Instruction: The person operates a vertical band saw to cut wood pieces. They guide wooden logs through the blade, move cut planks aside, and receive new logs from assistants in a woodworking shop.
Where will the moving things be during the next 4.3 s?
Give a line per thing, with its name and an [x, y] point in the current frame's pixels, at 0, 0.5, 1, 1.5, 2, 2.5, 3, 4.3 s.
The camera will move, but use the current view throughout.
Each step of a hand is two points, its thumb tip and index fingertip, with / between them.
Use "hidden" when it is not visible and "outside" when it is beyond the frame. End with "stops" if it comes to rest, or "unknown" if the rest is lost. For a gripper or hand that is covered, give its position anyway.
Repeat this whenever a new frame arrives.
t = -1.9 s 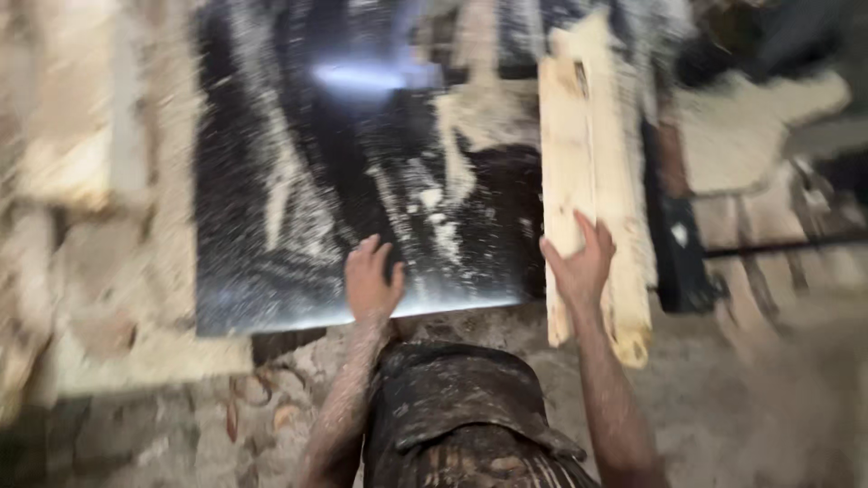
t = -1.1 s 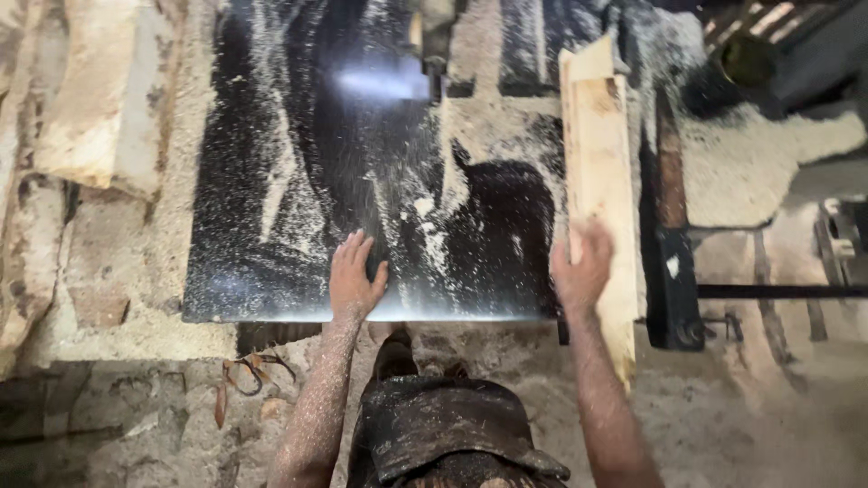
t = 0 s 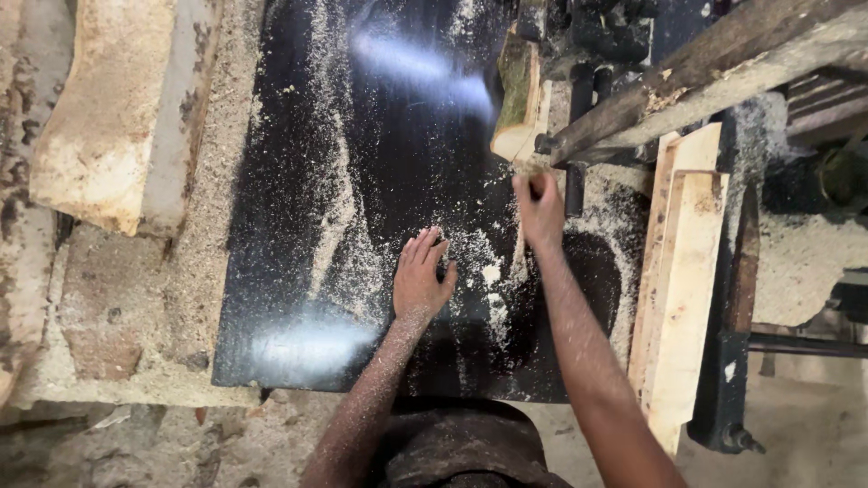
narrow knotty log with green bark: [519, 98] [533, 151] [527, 291] [475, 162] [577, 113] [577, 113] [577, 113] [518, 356]
smooth pale plank: hidden hidden [585, 352] [601, 430] outside outside outside outside
left hand: [451, 263]/[442, 242] [478, 264]/[455, 234] [494, 392]/[475, 339] [466, 220]/[432, 178] [466, 316]/[456, 290] [463, 313]/[455, 292] [447, 288]/[439, 270] [509, 400]/[467, 335]
right hand: [517, 178]/[535, 172] [514, 176]/[532, 200] [491, 352]/[502, 341] [488, 356]/[529, 308] [612, 357]/[654, 333] [643, 335]/[696, 307] [519, 278]/[540, 255] [508, 324]/[510, 313]

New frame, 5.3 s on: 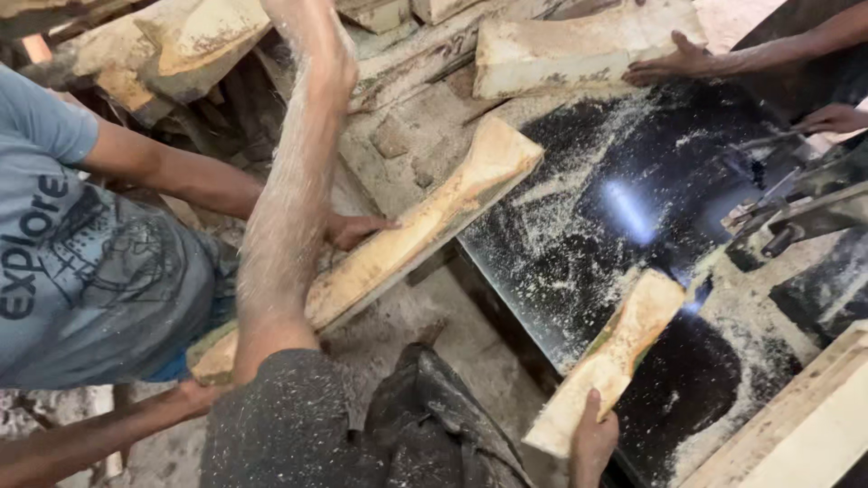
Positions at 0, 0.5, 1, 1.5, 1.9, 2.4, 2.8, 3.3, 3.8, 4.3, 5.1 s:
narrow knotty log with green bark: [606, 361] [612, 47] outside hidden hidden hidden hidden hidden hidden hidden hidden
thick wood block with curved bark edge: [586, 49] [586, 49] [586, 49] [586, 49] [586, 49] [586, 49] [655, 261] [619, 313] [632, 301] [756, 132] [865, 240]
left hand: [466, 212]/[436, 171] [529, 228]/[523, 193] outside outside [520, 215]/[530, 214] [509, 306]/[519, 279] [534, 248]/[531, 236] [478, 318]/[487, 268] [483, 337]/[506, 308] [581, 239]/[582, 204] [526, 379]/[539, 372]
right hand: [596, 401]/[592, 413] [579, 174]/[570, 173] [541, 283]/[538, 280] [586, 370]/[587, 367] [560, 401]/[573, 398] [556, 386]/[557, 390] [562, 376]/[560, 370] [500, 336]/[534, 342] [517, 368]/[551, 367] [600, 350]/[628, 348] [568, 432]/[581, 428]

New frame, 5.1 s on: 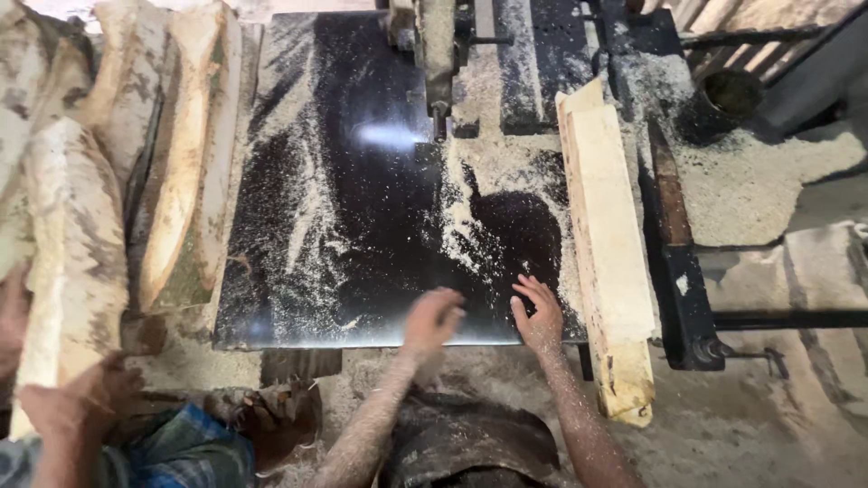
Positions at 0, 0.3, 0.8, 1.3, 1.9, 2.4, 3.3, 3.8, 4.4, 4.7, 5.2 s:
thick wood block with curved bark edge: [401, 24] [401, 24] [401, 24] [401, 24] [401, 24] [455, 81] [446, 197] [368, 251] [346, 131] hidden hidden
wide plank with dark knot: hidden hidden hidden hidden hidden hidden [438, 233] [473, 301] [505, 285] stops
left hand: [458, 312]/[458, 298] [410, 297]/[405, 288] [463, 336]/[461, 329] [436, 317]/[432, 313] [428, 232]/[405, 214] [447, 159]/[409, 140] [444, 317]/[391, 267] [420, 468]/[414, 446] [376, 204]/[370, 185] [399, 323]/[400, 321] [397, 312]/[393, 313]
right hand: [515, 298]/[516, 285] [511, 298]/[509, 289] [511, 297]/[509, 290] [506, 295]/[508, 282] [488, 234]/[489, 225] [436, 172]/[464, 162] [396, 356]/[436, 307] [526, 387]/[536, 372] [579, 382]/[586, 352] [665, 388]/[662, 363] [507, 380]/[544, 331]

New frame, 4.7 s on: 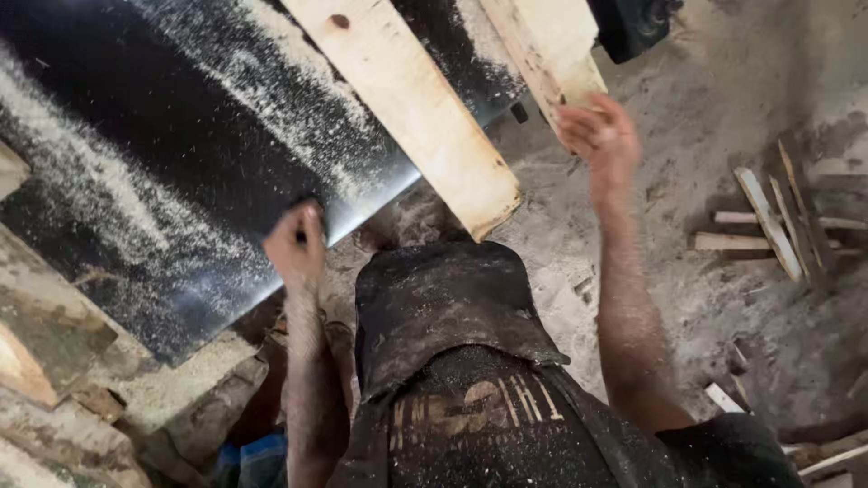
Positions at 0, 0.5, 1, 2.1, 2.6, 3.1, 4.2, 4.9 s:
thick wood block with curved bark edge: hidden hidden hidden outside outside [252, 33] outside hidden
wide plank with dark knot: [400, 95] [399, 92] outside outside outside outside outside hidden
wide plank with yellow-stained end: hidden hidden hidden hidden hidden [297, 11] [424, 42] outside
left hand: [311, 209]/[312, 205] [303, 196]/[301, 197] [303, 183]/[299, 185] outside outside [369, 131]/[272, 109] [305, 67]/[221, 27] [367, 162]/[349, 147]
right hand: [604, 131]/[594, 98] [450, 202]/[465, 128] [529, 80]/[552, 4] outside [258, 16]/outside [349, 187]/[355, 122] [481, 165]/[493, 88] [545, 58]/outside

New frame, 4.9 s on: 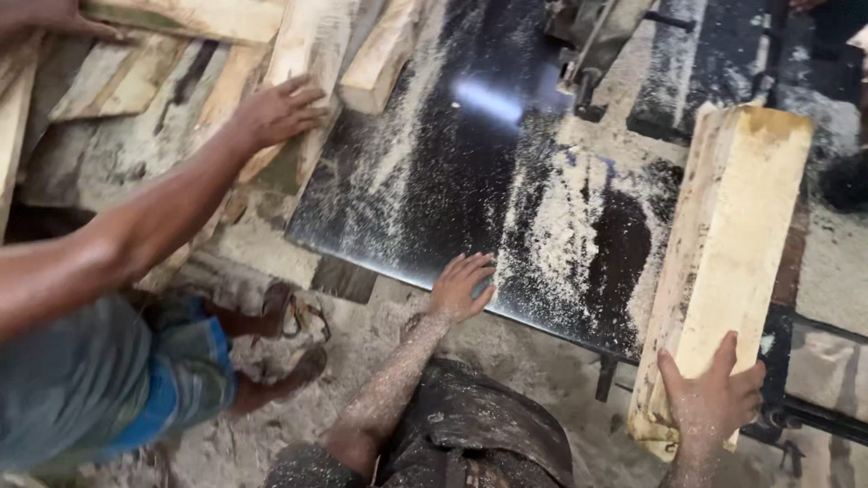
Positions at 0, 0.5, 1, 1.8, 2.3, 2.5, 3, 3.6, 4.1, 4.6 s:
thick wood block with curved bark edge: hidden hidden hidden [595, 44] [588, 72] [586, 77] [474, 194] outside outside outside
wide plank with yellow-stained end: [739, 264] [735, 248] [735, 248] [735, 248] [735, 248] [735, 248] [735, 248] [735, 248] hidden hidden
wide plank with brown-stained end: hidden hidden hidden hidden hidden [564, 96] [543, 238] [559, 260] [772, 231] [757, 263]
left hand: [493, 284]/[491, 266] [465, 251]/[464, 230] [477, 214]/[470, 193] [229, 31]/[260, 39] [251, 51]/[288, 51] [267, 27]/[302, 31] [247, 74]/[289, 64] [523, 115]/[494, 75] [468, 239]/[457, 198] [467, 234]/[458, 199]
right hand: [661, 358]/[737, 336] [558, 318]/[571, 301] [517, 252]/[527, 237] [525, 92]/[521, 91] [523, 146]/[492, 136] [500, 172]/[518, 166] [523, 360]/[523, 344] [512, 348]/[570, 321] [624, 353]/[701, 336] [640, 347]/[705, 327]

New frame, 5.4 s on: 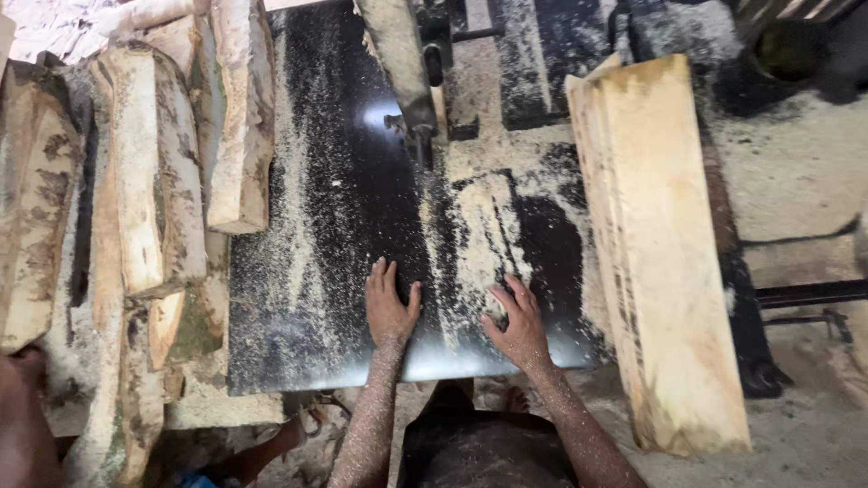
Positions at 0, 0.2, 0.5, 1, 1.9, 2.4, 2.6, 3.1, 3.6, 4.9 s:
thick wood block with curved bark edge: [397, 90] [397, 90] [397, 90] [403, 111] [407, 160] [377, 274] [369, 225] [333, 88] hidden hidden
pale plank with small red knot: hidden hidden hidden hidden [425, 153] [469, 285] [478, 298] [499, 304] [664, 205] [669, 226]
left hand: [417, 283]/[389, 263] [415, 276]/[385, 255] [398, 237]/[381, 218] [384, 178]/[355, 171] [431, 232]/[383, 190] [428, 405]/[385, 354] [422, 338]/[380, 297] [431, 283]/[423, 258] [428, 305]/[421, 281] [415, 313]/[406, 297]
right hand: [485, 318]/[493, 289] [464, 288]/[477, 261] [440, 238]/[453, 216] [426, 189]/[433, 174] [406, 244]/[414, 234] [505, 395]/[503, 377] [503, 391]/[537, 352] [504, 400]/[533, 342] [621, 316]/[679, 256] [495, 329]/[500, 302]

